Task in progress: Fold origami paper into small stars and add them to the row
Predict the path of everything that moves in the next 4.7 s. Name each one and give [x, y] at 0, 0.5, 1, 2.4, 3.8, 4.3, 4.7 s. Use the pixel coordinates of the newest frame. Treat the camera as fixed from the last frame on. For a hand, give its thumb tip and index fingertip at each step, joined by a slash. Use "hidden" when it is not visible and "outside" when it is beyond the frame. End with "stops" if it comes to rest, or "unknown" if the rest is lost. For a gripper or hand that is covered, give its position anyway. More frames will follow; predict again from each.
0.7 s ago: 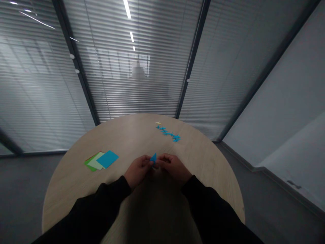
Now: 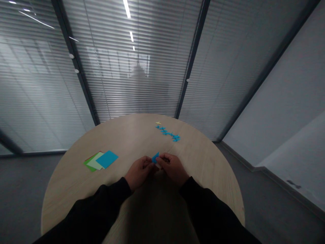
left hand: [157, 163]/[155, 165] [155, 165]/[155, 168] [153, 158]/[153, 156] [152, 159]/[155, 162] [156, 160]/[156, 161] [155, 161]/[156, 161] [155, 161]/[156, 156]
right hand: [156, 158]/[157, 163] [155, 160]/[159, 165] [156, 158]/[155, 157] [157, 156]/[155, 156] [156, 157]/[155, 158] [155, 160]/[154, 160] [154, 160]/[154, 160]

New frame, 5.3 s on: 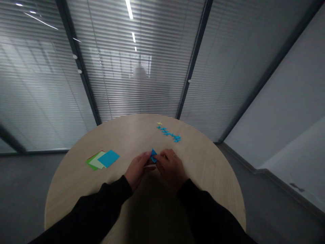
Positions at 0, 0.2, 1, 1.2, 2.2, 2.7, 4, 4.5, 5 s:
folded blue origami paper: [153, 156] [153, 160] [154, 157] [154, 158] [154, 161] [154, 161] [154, 160] [153, 163] [152, 164]
left hand: [151, 153]/[155, 156] [155, 158]/[155, 158] [155, 160]/[153, 156] [155, 160]/[153, 158] [151, 163]/[155, 160] [154, 163]/[156, 159] [154, 159]/[154, 158] [156, 167]/[156, 161] [156, 168]/[155, 161]

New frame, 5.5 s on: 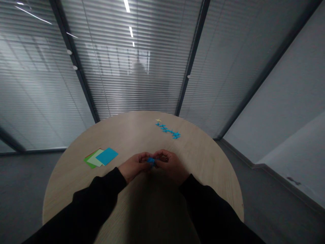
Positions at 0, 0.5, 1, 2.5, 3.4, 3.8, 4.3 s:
left hand: [155, 166]/[154, 159] [155, 164]/[154, 159] [154, 161]/[154, 159] [155, 158]/[156, 159] [154, 157]/[153, 159] stops
right hand: [153, 162]/[153, 158] [153, 160]/[153, 157] [151, 161]/[155, 156] [154, 158]/[156, 158] [155, 156]/[156, 159] [158, 152]/[156, 157] [153, 160]/[156, 155]

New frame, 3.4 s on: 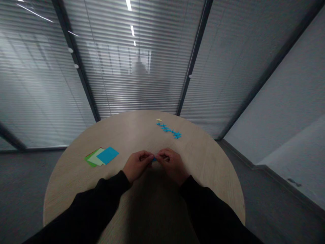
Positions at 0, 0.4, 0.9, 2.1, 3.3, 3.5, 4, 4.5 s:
left hand: [155, 156]/[154, 159] [154, 155]/[153, 157] [155, 155]/[154, 157] [159, 162]/[157, 159] [159, 160]/[157, 166] [158, 161]/[157, 166] [156, 160]/[156, 165] [157, 158]/[157, 164]

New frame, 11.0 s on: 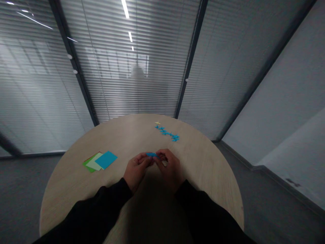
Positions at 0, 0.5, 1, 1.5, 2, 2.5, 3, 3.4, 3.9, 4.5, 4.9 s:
left hand: [154, 158]/[154, 157] [154, 158]/[154, 154] [154, 158]/[153, 164] [154, 159]/[157, 159] [154, 158]/[156, 159] [154, 157]/[157, 160] [155, 158]/[158, 162] [154, 158]/[157, 160] [154, 156]/[154, 161] [153, 156]/[154, 159] [152, 156]/[153, 158]
right hand: [155, 157]/[156, 154] [155, 158]/[157, 153] [156, 157]/[156, 156] [157, 157]/[156, 157] [156, 157]/[154, 156] [157, 155]/[155, 156] [157, 157]/[155, 159] [156, 159]/[153, 161] [156, 157]/[154, 157] [153, 160]/[154, 162] [152, 161]/[152, 160]

